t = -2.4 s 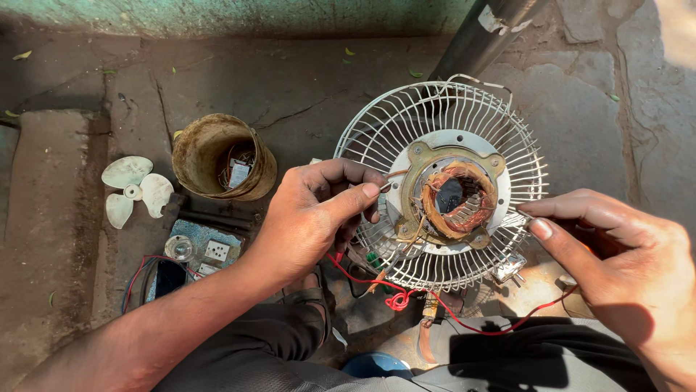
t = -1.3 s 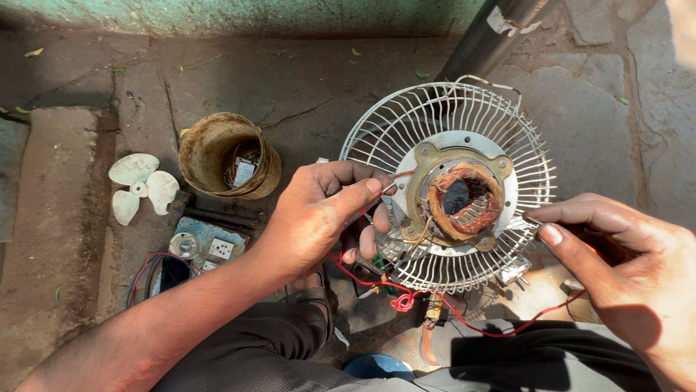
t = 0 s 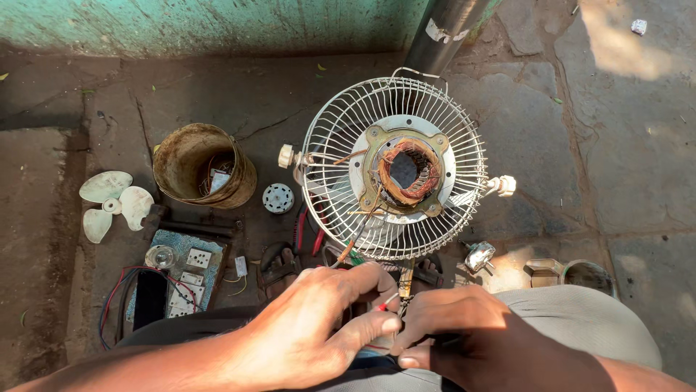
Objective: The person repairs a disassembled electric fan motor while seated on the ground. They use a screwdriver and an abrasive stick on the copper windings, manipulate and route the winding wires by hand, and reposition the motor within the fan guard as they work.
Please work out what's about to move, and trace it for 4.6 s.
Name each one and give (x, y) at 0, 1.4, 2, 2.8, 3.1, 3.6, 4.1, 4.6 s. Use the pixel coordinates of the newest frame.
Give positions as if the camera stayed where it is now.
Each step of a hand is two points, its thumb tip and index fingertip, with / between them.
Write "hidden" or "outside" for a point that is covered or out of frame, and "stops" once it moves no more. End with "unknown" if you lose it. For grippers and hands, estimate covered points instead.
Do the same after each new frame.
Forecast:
red-orange test probes with red wire: (385, 307) (490, 329) (559, 289) (567, 285) (612, 251) (624, 221) (613, 219) (610, 217)
sleeved motor lead wire: (357, 234) (368, 220) (366, 219) (370, 216) (378, 212) (381, 198) stops
left hand: (390, 320)/(379, 310) (371, 228)/(364, 212) (362, 230)/(364, 216) (360, 233)/(366, 212) (365, 229)/(372, 219) (369, 215)/(372, 208) (370, 211)/(375, 208) (371, 210)/(379, 212)
right hand: (410, 367)/(411, 351) (498, 332)/(492, 324) (583, 276)/(569, 252) (588, 266)/(578, 245) (636, 231)/(623, 214) (651, 202)/(641, 199) (633, 205)/(630, 201) (629, 205)/(628, 203)

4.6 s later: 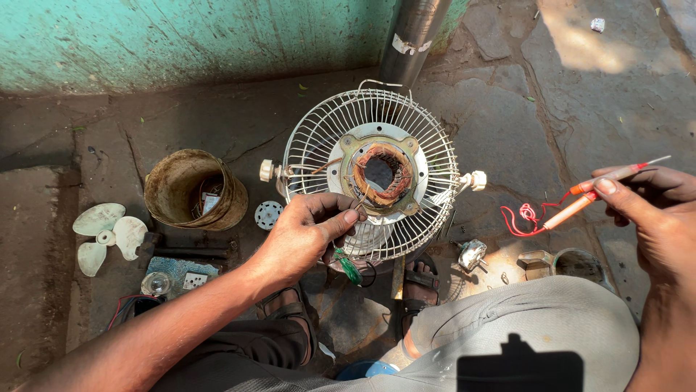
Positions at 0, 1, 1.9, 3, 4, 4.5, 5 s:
red-orange test probes with red wire: (582, 196) (486, 216) (440, 277) stops
hacksaw blade with yellow end: (398, 277) (398, 277) (398, 277) (514, 272) (428, 208) (439, 264) (425, 213)
sleeved motor lead wire: (360, 201) (277, 211) (365, 199) (371, 201) (376, 204) stops
left hand: (354, 213)/(364, 214) (280, 225)/(282, 224) (363, 213)/(368, 210) (370, 215)/(376, 216) (376, 222)/(384, 226) (377, 218)/(384, 222) (377, 217)/(387, 221)
right hand: (602, 183)/(601, 182) (509, 193)/(494, 188) (526, 258)/(522, 245) (520, 262)/(518, 244) (455, 219)/(436, 185) (446, 257)/(430, 239) (434, 231)/(427, 198)

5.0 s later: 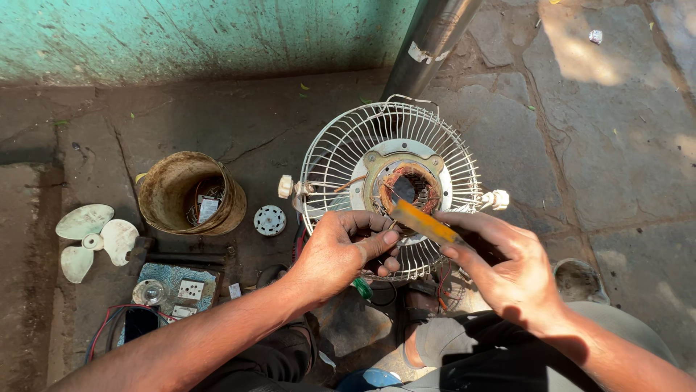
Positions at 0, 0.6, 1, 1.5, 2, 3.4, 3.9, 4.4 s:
hacksaw blade with yellow end: (437, 230) (464, 258) (422, 262) (409, 246) (495, 213) (541, 189) (488, 169) (486, 188)
right hand: (449, 249)/(443, 216) (448, 261)/(433, 224) (414, 270)/(410, 216) (407, 256)/(395, 226) (491, 227)/(498, 195) (470, 215)/(483, 176) (436, 247)/(397, 218) (451, 236)/(438, 212)

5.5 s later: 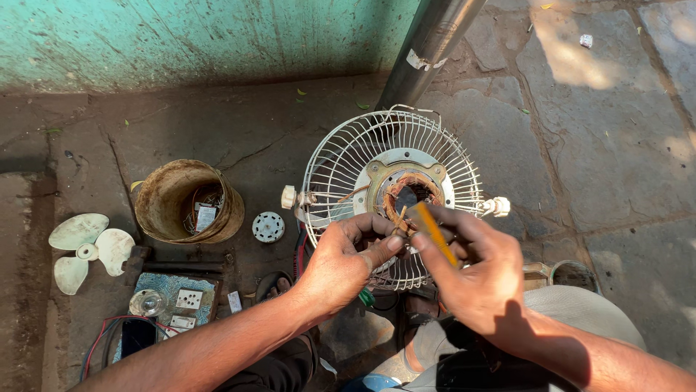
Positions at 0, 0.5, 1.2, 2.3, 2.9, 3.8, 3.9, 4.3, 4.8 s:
hacksaw blade with yellow end: (437, 237) (533, 183) (487, 198) (442, 182) (442, 182) (436, 171) (435, 171) (427, 168) (538, 182)
sleeved motor lead wire: (400, 218) (399, 216) (399, 215) (418, 210) (418, 208) (372, 220) (364, 221) (359, 217) hidden
left hand: (398, 241)/(403, 240) (399, 240)/(398, 237) (401, 236)/(402, 236) (427, 228)/(426, 227) (427, 226)/(426, 221) (375, 239)/(363, 223) (366, 237)/(354, 220) (361, 236)/(352, 220) (395, 243)/(388, 218)
right hand: (421, 244)/(428, 208) (518, 190)/(535, 156) (460, 150)/(474, 132) (443, 234)/(449, 223) (443, 237)/(445, 220) (440, 180)/(452, 161) (433, 180)/(442, 161) (422, 169)/(432, 157) (534, 152)/(536, 138)

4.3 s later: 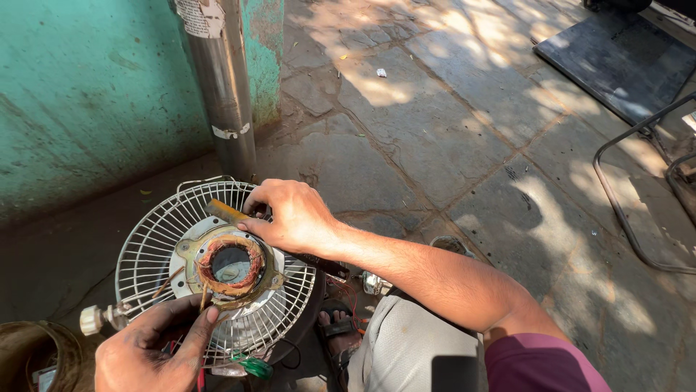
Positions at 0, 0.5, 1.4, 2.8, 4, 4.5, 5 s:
hacksaw blade with yellow end: (248, 222) (331, 198) (311, 219) (285, 249) (317, 236) (306, 246) (302, 250)
left hand: (211, 314)/(200, 302) (216, 309)/(196, 290) (263, 289)/(257, 272) (267, 280)/(261, 273) (263, 282)/(257, 279) stops
right hand: (241, 226)/(250, 211) (314, 178)/(314, 165) (294, 227)/(282, 203) (284, 271)/(262, 236) (316, 253)/(299, 236) (302, 287)/(271, 261) (297, 286)/(275, 269)

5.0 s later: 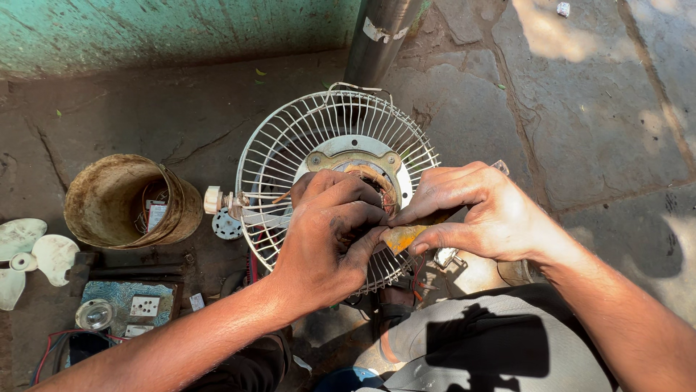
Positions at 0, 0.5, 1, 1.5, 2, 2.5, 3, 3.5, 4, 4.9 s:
hacksaw blade with yellow end: (440, 216) (470, 204) (447, 195) (444, 188) (465, 186) (455, 160) (437, 168) (441, 162) (463, 167) (425, 188)
left hand: (384, 236)/(384, 225) (384, 236)/(381, 226) (384, 243)/(382, 226) (385, 241)/(385, 226) (388, 240)/(386, 227) (390, 241)/(384, 228) (387, 246)/(385, 227) (384, 237)/(385, 224) (387, 239)/(386, 228) (366, 273)/(396, 243)
right hand: (419, 253)/(402, 223) (442, 242)/(421, 203) (419, 271)/(376, 234) (420, 264)/(394, 234) (447, 255)/(432, 223) (419, 226)/(395, 196) (414, 247)/(376, 229) (420, 241)/(384, 239) (450, 184)/(440, 147) (398, 135)/(409, 120)

